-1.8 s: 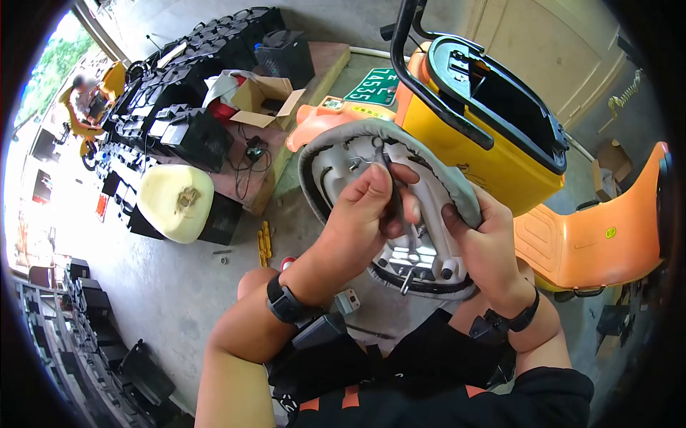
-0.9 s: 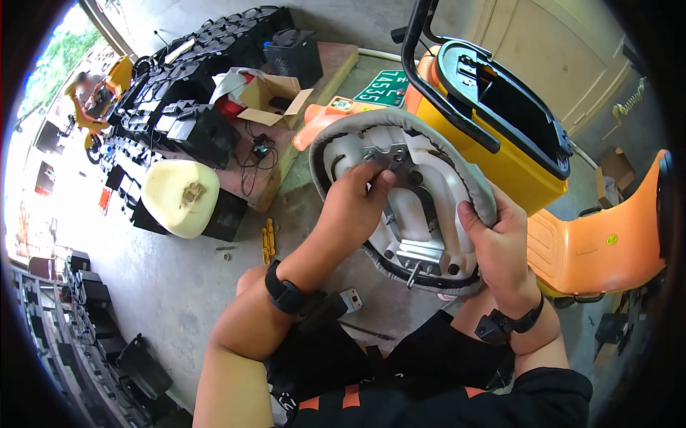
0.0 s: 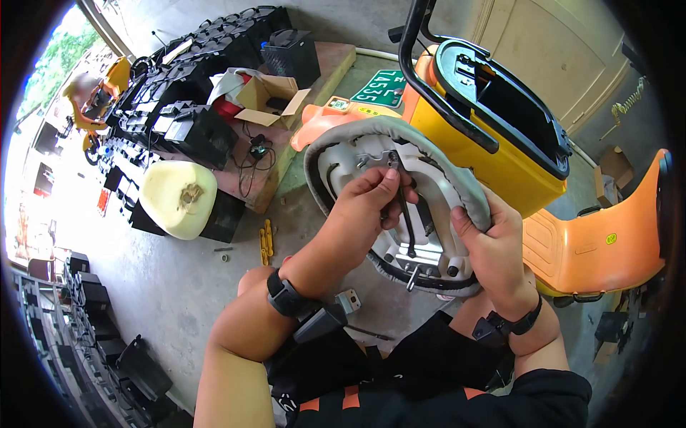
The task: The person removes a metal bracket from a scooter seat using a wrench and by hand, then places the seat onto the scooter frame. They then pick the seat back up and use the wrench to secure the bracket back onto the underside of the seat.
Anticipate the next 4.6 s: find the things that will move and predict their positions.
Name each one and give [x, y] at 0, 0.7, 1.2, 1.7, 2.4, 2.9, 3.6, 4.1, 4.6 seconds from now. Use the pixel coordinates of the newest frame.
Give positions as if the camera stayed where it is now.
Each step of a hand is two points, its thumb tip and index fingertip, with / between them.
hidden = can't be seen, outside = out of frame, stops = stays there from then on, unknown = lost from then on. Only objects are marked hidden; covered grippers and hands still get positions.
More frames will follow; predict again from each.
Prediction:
dark metal wrench: [405, 209] [396, 210] [426, 204] [423, 208] [393, 215] [378, 182] [424, 204] [430, 199] [420, 191]
left hand: [392, 170]/[409, 181] [393, 171]/[400, 181] [386, 166]/[415, 175] [392, 166]/[419, 183] [396, 174]/[403, 198] [392, 178]/[383, 195] [386, 166]/[412, 186] [380, 162]/[412, 177] [386, 168]/[414, 184]

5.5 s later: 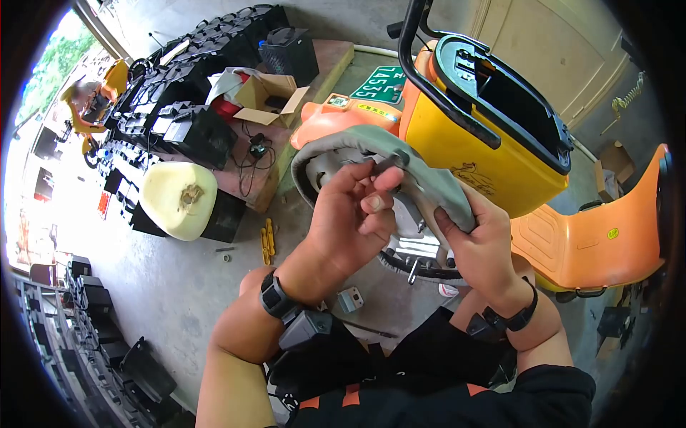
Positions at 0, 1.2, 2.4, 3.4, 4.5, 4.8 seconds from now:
gray scooter seat: [384, 198] [405, 193] [406, 199] [382, 188] [365, 166] [360, 165]
dark metal wrench: [387, 164] [384, 209] [384, 194] [358, 203] [345, 215] [344, 214]
left hand: [366, 166]/[379, 170] [378, 178]/[395, 204] [393, 167]/[394, 187] [372, 150]/[382, 171] [343, 154]/[350, 167] [342, 150]/[354, 163]
right hand: [438, 213]/[440, 177] [463, 224]/[460, 188] [462, 208]/[464, 179] [438, 202]/[442, 169] [498, 326]/[470, 380] [517, 331]/[486, 382]

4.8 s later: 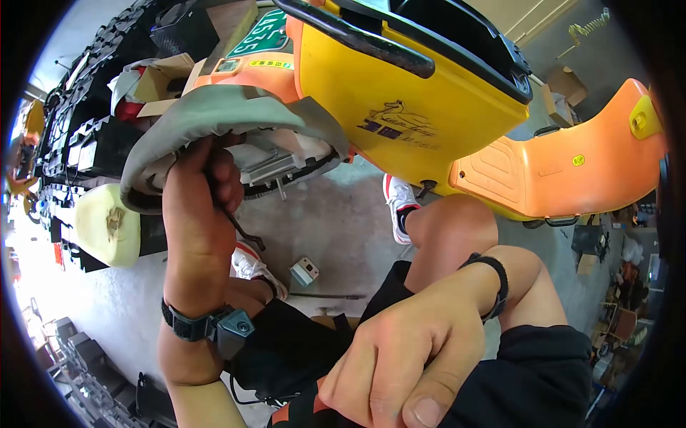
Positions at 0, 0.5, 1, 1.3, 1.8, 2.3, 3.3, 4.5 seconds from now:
gray scooter seat: [235, 146] [236, 150] [192, 149] [214, 143] [293, 148] [284, 153] [298, 144] [284, 166]
dark metal wrench: [230, 218] [232, 220] [229, 188] [240, 182] [289, 192] [276, 189] [301, 151] [319, 177]
left hand: [206, 134]/[225, 146] [206, 134]/[232, 140] [218, 116]/[247, 132] [237, 105]/[265, 128] [294, 131]/[305, 153] [263, 143]/[284, 146] [302, 139]/[311, 146] [293, 128]/[312, 141]
right hand: outside [411, 412]/outside [256, 178]/[264, 25] [275, 131]/[274, 89] [324, 118]/[320, 95] [313, 111]/[312, 91] [340, 103]/[338, 78] [332, 109]/[329, 94]

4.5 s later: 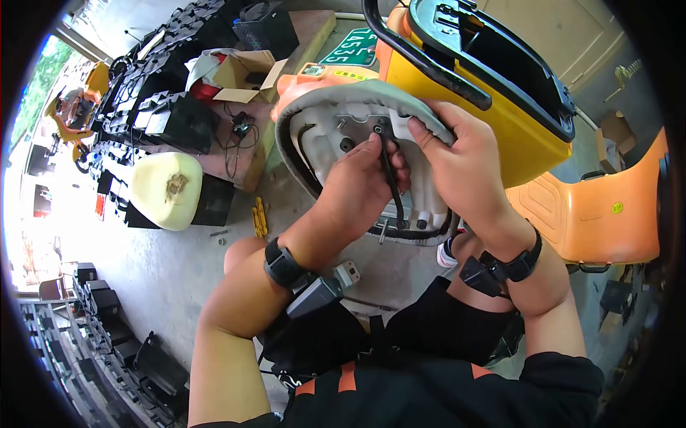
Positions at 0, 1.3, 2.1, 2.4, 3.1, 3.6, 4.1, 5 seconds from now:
gray scooter seat: [368, 160] [373, 164] [371, 167] [379, 149] [407, 134] [403, 140] [393, 146] [382, 157]
dark metal wrench: [390, 178] [409, 195] [402, 189] [397, 190] [400, 174] [385, 139] [373, 134] [363, 148]
left hand: [375, 134]/[389, 147] [405, 162]/[449, 165] [430, 199]/[456, 219] [439, 201]/[448, 198] [406, 185]/[407, 183] [387, 145]/[405, 161] [373, 140]/[366, 149] [370, 148]/[364, 143]
right hand: [412, 123]/[410, 111] [408, 145]/[408, 124] [402, 158]/[396, 137] [405, 156]/[405, 126] [457, 120]/[461, 94] [450, 118]/[456, 91] [452, 119]/[455, 95] [439, 135]/[443, 106]

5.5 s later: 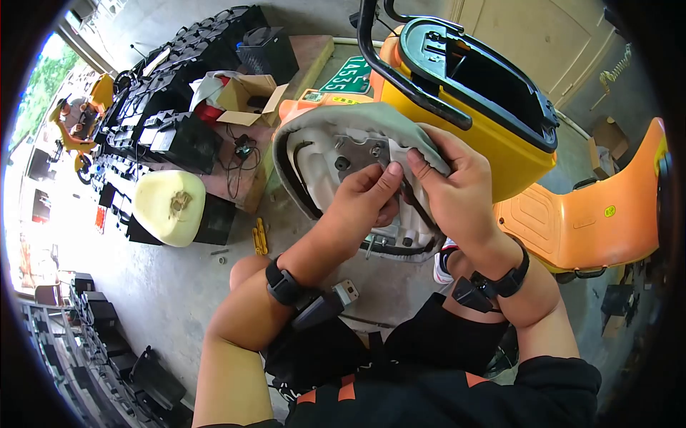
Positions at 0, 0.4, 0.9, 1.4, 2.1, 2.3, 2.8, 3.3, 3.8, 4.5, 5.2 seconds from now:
gray scooter seat: [363, 178] [371, 176] [368, 178] [363, 181] [372, 180] [378, 175] [370, 182] [361, 183] [372, 177] [367, 182] [362, 184]
dark metal wrench: [389, 193] [369, 172] [364, 164] [392, 201] [398, 186] [378, 165] [367, 164] [415, 207] [374, 169] [366, 167] [413, 207]
left hand: [391, 165]/[399, 187] [383, 171]/[376, 181] [371, 174]/[367, 165] [386, 167]/[395, 196] [409, 194]/[392, 195] [385, 173]/[372, 175] [376, 172]/[361, 178] [395, 174]/[412, 185] [382, 174]/[373, 177] [377, 171]/[361, 179] [399, 179]/[413, 201]
right hand: [412, 153]/[412, 128] [420, 148]/[421, 125] [415, 154]/[417, 129] [406, 160]/[407, 136] [415, 155]/[415, 133] [422, 153]/[424, 128] [415, 161]/[417, 135] [406, 163]/[405, 141] [418, 153]/[419, 128] [407, 166]/[407, 138] [408, 166]/[406, 144]

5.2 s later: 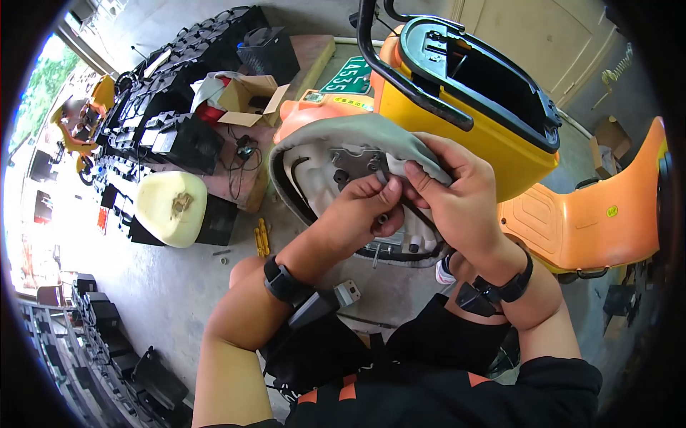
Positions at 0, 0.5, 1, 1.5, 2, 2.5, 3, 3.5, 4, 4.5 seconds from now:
gray scooter seat: [361, 186] [378, 177] [367, 184] [361, 188] [368, 187] stops
dark metal wrench: [414, 209] [374, 168] [367, 169] [412, 207] [409, 198] [372, 169] [373, 175] [371, 167] [400, 212] [370, 167]
left hand: [399, 180]/[413, 203] [381, 175]/[367, 177] [380, 174]/[362, 185] [393, 168]/[410, 190] [427, 210]/[425, 226] [382, 171]/[362, 183] [386, 180]/[366, 193] [384, 170]/[381, 183] [410, 192]/[408, 216] [379, 176]/[366, 181]
right hand: [408, 168]/[406, 146] [420, 156]/[421, 130] [409, 167]/[410, 139] [405, 167]/[406, 144] [409, 165]/[410, 142] [412, 165]/[413, 140] [406, 167]/[409, 141] [403, 171]/[406, 143] [413, 161]/[410, 140] [406, 169]/[406, 141]

